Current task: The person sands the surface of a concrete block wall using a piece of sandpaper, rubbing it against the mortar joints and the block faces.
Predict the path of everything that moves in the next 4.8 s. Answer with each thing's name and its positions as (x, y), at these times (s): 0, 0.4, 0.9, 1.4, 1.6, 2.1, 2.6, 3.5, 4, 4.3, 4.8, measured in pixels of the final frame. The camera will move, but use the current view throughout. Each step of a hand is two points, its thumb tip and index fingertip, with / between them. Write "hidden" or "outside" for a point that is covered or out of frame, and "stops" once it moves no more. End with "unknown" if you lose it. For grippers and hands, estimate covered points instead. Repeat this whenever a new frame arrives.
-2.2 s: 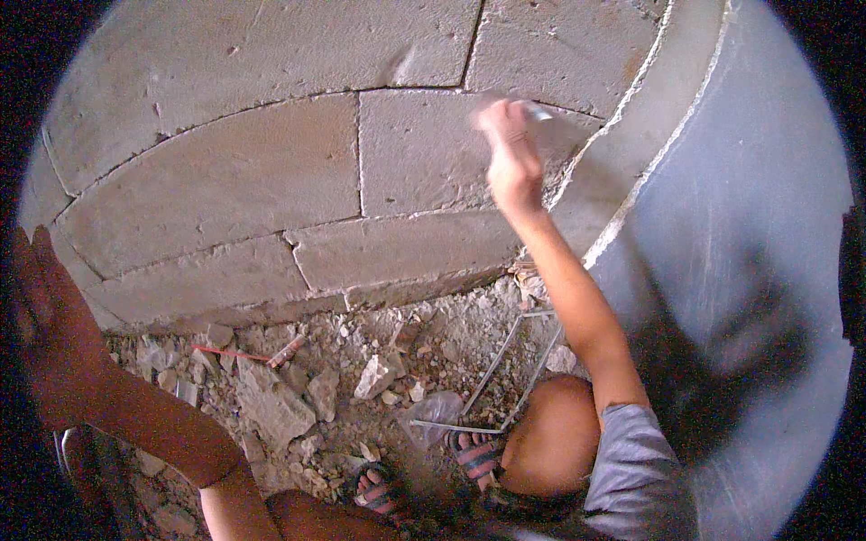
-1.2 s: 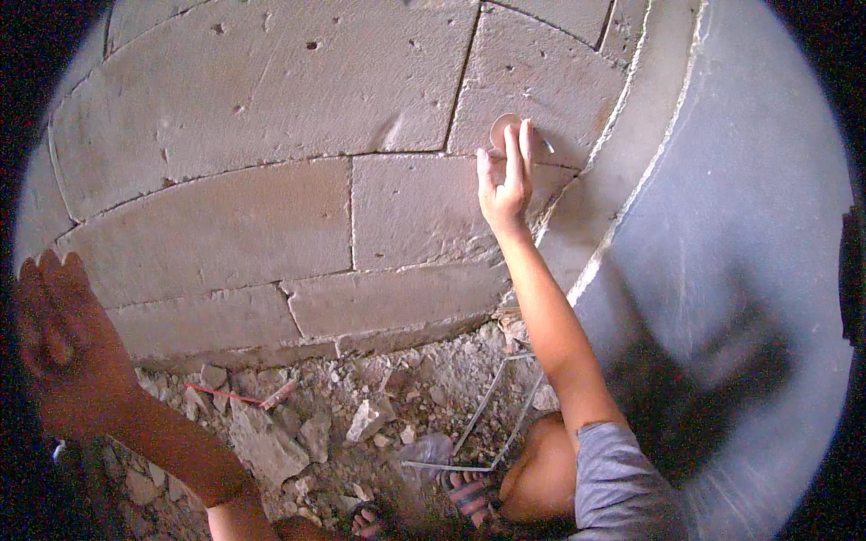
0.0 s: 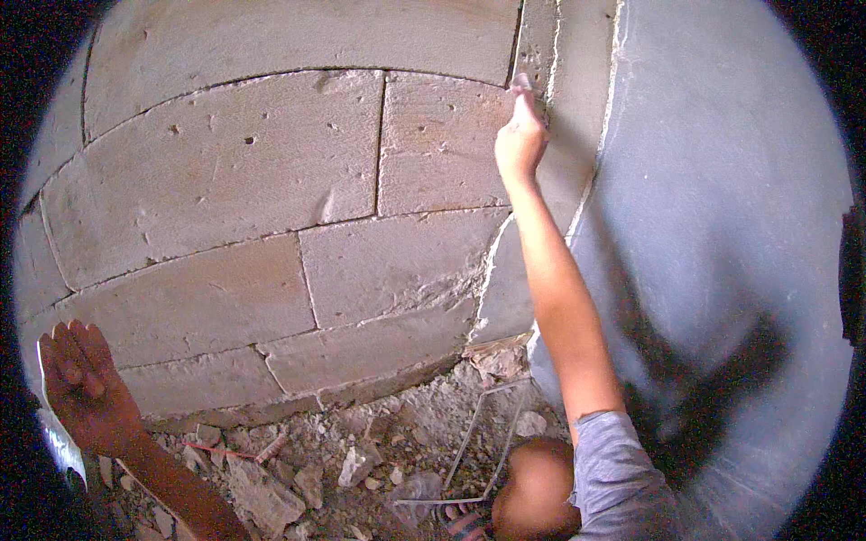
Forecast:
piece of reddish sandpaper: (522, 88) (538, 92) (528, 114) (541, 122) (549, 123) (536, 152) (496, 203) (522, 141) (527, 112) (537, 81) (499, 158)
left hand: (64, 391)/(54, 333) (60, 394)/(53, 343) (67, 374)/(68, 329) (73, 351)/(83, 332) (72, 348)/(82, 331) unknown
right hand: (527, 118)/(527, 92) (530, 123)/(534, 92) (525, 133)/(521, 100) (526, 140)/(522, 104) (526, 135)/(524, 99) (527, 173)/(529, 140) (486, 226)/(488, 195) (495, 150)/(513, 122) (495, 119)/(526, 103) (506, 84)/(534, 77) (487, 172)/(490, 150)

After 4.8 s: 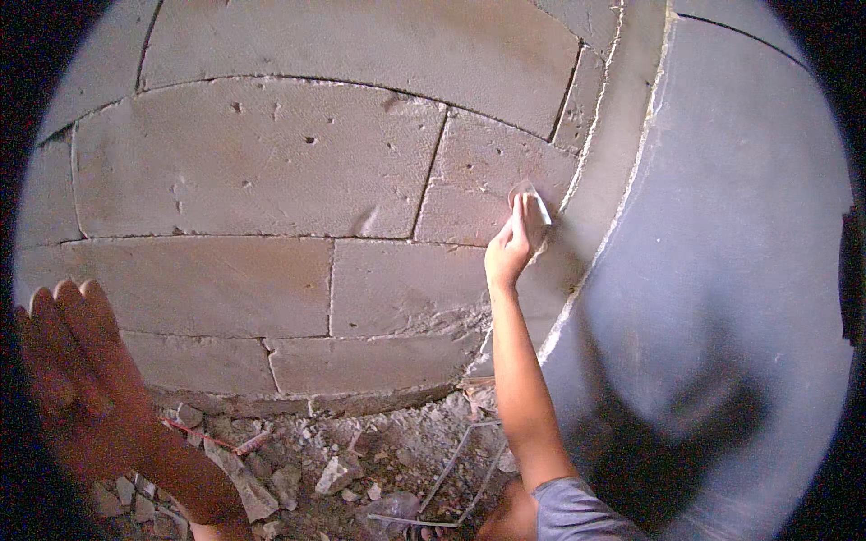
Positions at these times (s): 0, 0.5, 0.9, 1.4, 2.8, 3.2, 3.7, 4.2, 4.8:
piece of reddish sandpaper: (532, 203) (534, 197) (534, 215) (532, 225) (366, 335) (353, 324) (350, 310) (342, 347) (338, 327)
right hand: (518, 214)/(524, 194) (524, 214)/(531, 199) (518, 216)/(538, 203) (538, 213)/(539, 209) (399, 246)/(352, 236) (383, 245)/(340, 251) (371, 256)/(332, 268) (398, 231)/(300, 235) (433, 312)/(323, 322)

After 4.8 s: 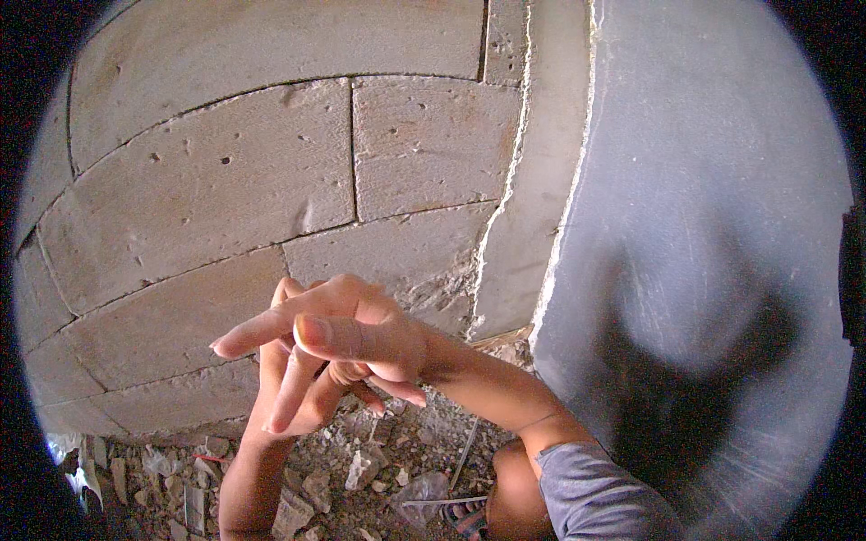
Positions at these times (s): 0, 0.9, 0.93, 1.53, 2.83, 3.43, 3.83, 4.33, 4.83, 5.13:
piece of reddish sandpaper: (285, 334) (265, 302) (262, 297) (273, 288) outside outside outside outside (206, 3) (207, 7)
left hand: (367, 356)/(323, 309) (257, 289)/(258, 262) (262, 293)/(257, 264) (256, 297)/(241, 259) (203, 289)/(201, 273) (226, 296)/(224, 280) (255, 293)/(253, 283) (262, 298)/(263, 293) (249, 315)/(254, 304) (239, 321)/(244, 309)
right hand: (297, 315)/(240, 340) (275, 319)/(260, 299) (275, 315)/(262, 295) (269, 314)/(256, 288) outside outside outside outside (223, 18)/outside (230, 15)/(210, 0)

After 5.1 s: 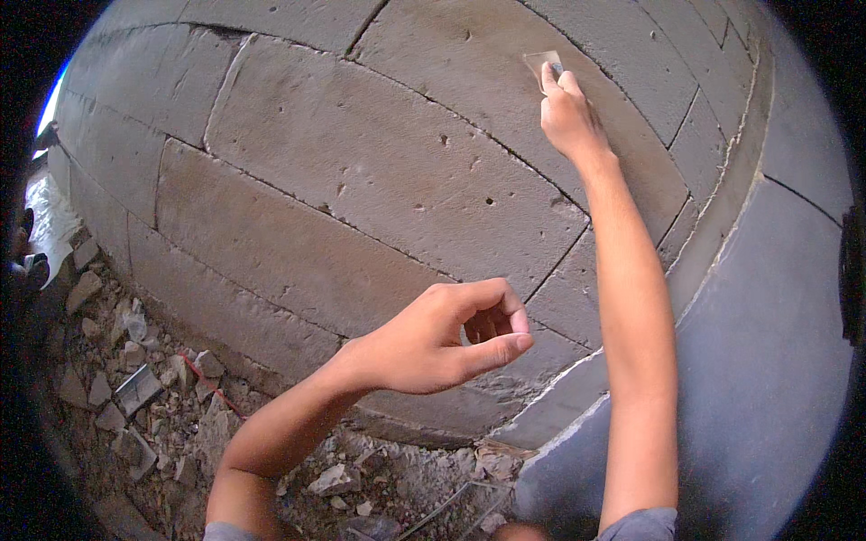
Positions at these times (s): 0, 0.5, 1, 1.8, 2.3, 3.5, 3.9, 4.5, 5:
piece of reddish sandpaper: (543, 68) (547, 70) (526, 65) (432, 68) (407, 93) (368, 206) (337, 119) (446, 217) (333, 156)
left hand: (522, 347)/(514, 338) (524, 351)/(515, 342) (538, 367)/(524, 355) (528, 367)/(518, 344) (552, 384)/(552, 353) (354, 220)/(351, 217) (331, 147)/(329, 129) (467, 265)/(446, 213) (379, 191)/(322, 156)
right hand: (555, 95)/(546, 64) (549, 100)/(547, 70) (530, 96)/(530, 65) (447, 99)/(439, 67) (427, 121)/(417, 88) (454, 407)/(443, 386) (457, 407)/(447, 388) (427, 421)/(418, 404) (406, 444)/(400, 433)

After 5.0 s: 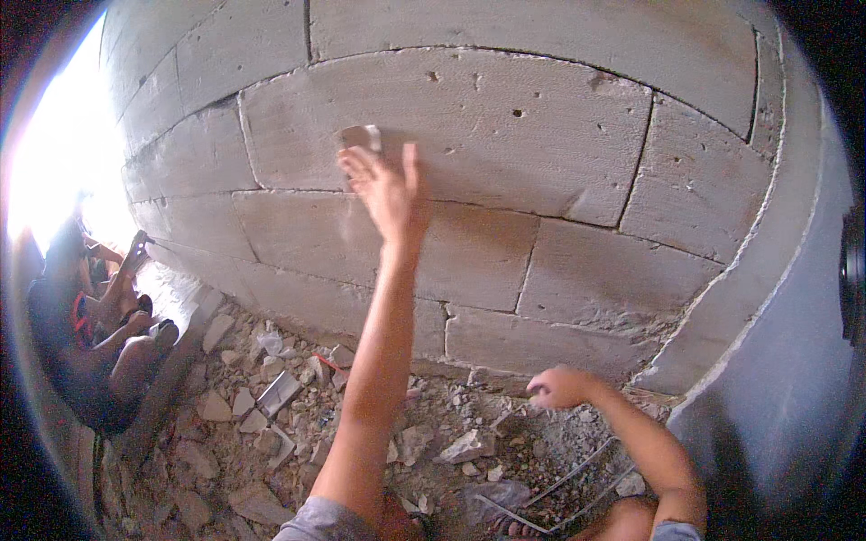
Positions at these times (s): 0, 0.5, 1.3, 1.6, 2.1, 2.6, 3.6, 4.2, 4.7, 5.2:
piece of reddish sandpaper: (360, 142) (342, 125) (304, 160) (324, 164) (534, 200) (549, 192) (580, 178) (502, 106) (285, 179) (427, 72)
left hand: (418, 152)/(354, 146) (387, 134)/(338, 127) (338, 156)/(299, 163) (368, 160)/(318, 172) (566, 257)/(527, 196) unknown
right hand: (533, 403)/(531, 391) (487, 480)/(483, 470) (500, 493)/(495, 485) (503, 493)/(496, 485) (498, 492)/(493, 484) (505, 494)/(500, 486) (500, 488)/(497, 481) (511, 497)/(509, 489) (518, 496)/(514, 489) (521, 497)/(518, 490)

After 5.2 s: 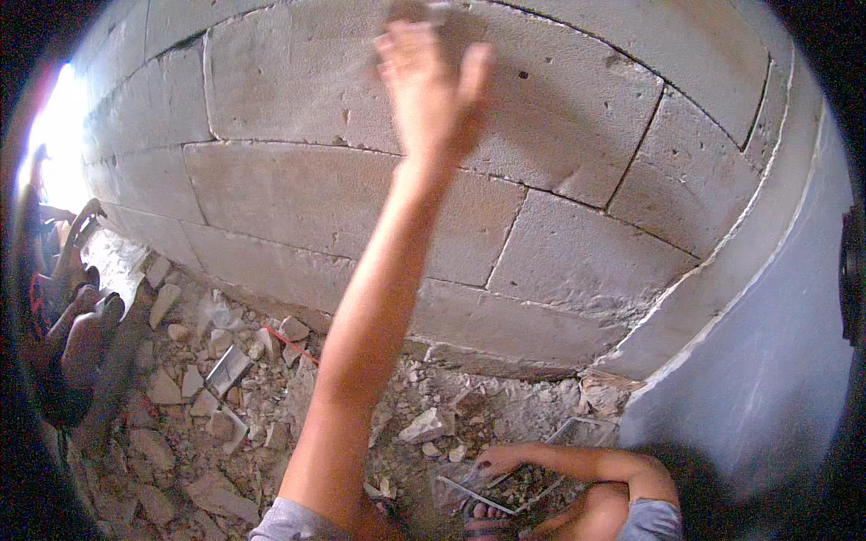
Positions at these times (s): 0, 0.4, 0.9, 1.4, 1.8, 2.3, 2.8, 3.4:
piece of reddish sandpaper: (422, 19) (551, 96) (283, 87) (265, 127) (232, 107) (419, 131) (239, 167) (443, 131)
left hand: (490, 56)/(415, 23) (607, 167)/(564, 98) (335, 102)/(281, 94) (318, 129)/(263, 130) (278, 111)/(236, 108) (469, 185)/(416, 130) (268, 160)/(237, 172) (501, 195)/(444, 130)

